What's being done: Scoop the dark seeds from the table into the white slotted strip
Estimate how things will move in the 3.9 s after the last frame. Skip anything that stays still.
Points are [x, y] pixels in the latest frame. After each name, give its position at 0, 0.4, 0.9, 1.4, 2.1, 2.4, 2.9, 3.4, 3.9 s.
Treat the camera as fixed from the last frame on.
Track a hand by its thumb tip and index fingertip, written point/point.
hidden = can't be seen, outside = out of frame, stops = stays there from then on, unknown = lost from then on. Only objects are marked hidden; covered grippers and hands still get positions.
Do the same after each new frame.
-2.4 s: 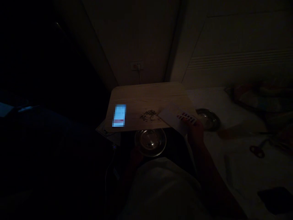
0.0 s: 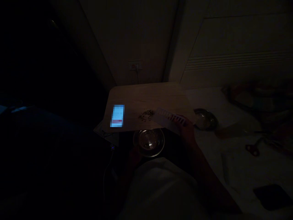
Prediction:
white slotted strip: [169, 119] [170, 120] [169, 122] [168, 121] [166, 121] [164, 121] [163, 121] [163, 116] [160, 117]
right hand: [175, 120]/[174, 117] [175, 120]/[175, 118] [175, 122]/[174, 119] [173, 121]/[172, 118] [172, 121]/[171, 118] [169, 121]/[168, 118] [169, 122]/[168, 119] [169, 116]/[168, 113] [166, 117]/[165, 114]

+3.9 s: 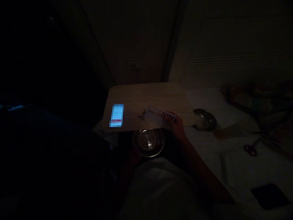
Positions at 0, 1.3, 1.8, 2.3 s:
white slotted strip: [160, 117] [156, 121] [155, 123] [160, 120]
left hand: [137, 142]/[141, 139] [141, 145]/[138, 136] stops
right hand: [165, 118]/[165, 114] [161, 120]/[159, 118] [162, 123]/[160, 121] [165, 120]/[164, 117]

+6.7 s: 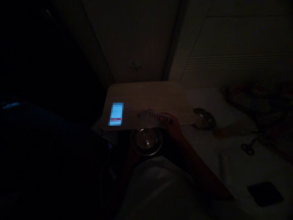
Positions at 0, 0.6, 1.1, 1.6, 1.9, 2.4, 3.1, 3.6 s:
white slotted strip: [155, 119] [153, 122] [155, 124] [158, 118] [160, 111] [158, 114] [157, 118] [158, 120]
right hand: [161, 119]/[159, 116] [158, 122]/[155, 118] [161, 124]/[159, 122] [164, 118]/[163, 115] [166, 113]/[165, 110] [164, 116]/[162, 112] [162, 119]/[160, 116] [162, 120]/[161, 116]

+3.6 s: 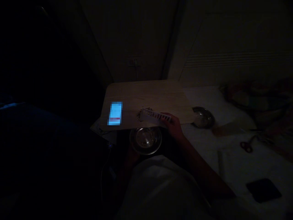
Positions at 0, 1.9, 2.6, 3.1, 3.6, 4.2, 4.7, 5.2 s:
white slotted strip: [157, 119] [168, 112] [172, 114] [163, 117] [162, 117] [162, 119] [157, 123] [164, 117]
right hand: [162, 119]/[160, 115] [174, 114]/[174, 110] [178, 117]/[178, 113] [169, 118]/[167, 114] [168, 118]/[166, 114] [167, 119]/[165, 116] [163, 123]/[162, 120] [169, 117]/[168, 115]

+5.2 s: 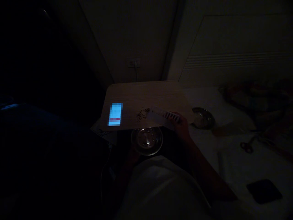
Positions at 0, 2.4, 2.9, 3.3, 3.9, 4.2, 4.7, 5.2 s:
white slotted strip: [163, 117] [157, 120] [158, 120] [159, 119] [155, 120] stops
left hand: [137, 140]/[139, 134] [139, 140]/[139, 132] [138, 141]/[140, 134] [139, 141]/[139, 134] [140, 142]/[139, 134] [139, 141]/[139, 134] [142, 144]/[138, 134] [143, 143]/[138, 133]
right hand: [169, 118]/[168, 115] [162, 120]/[161, 117] [163, 120]/[161, 117] [165, 118]/[164, 116] [162, 119]/[160, 116] [162, 119]/[160, 116] [161, 120]/[159, 117] [160, 120]/[158, 117]

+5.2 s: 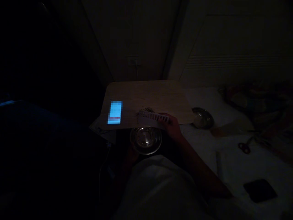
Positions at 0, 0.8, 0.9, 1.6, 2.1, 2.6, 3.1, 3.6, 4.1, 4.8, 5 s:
white slotted strip: [154, 120] [150, 124] [151, 122] [158, 116] [155, 116] [153, 117] [154, 119] [155, 121] [155, 121] [154, 123] [154, 123]
right hand: [160, 120]/[158, 117] [154, 123]/[151, 120] [157, 122]/[154, 118] [164, 117]/[163, 114] [160, 117]/[158, 114] [160, 118]/[157, 115] [160, 120]/[158, 116] [162, 121]/[159, 118] [161, 121]/[159, 118] [160, 124]/[158, 120] [161, 123]/[159, 120]

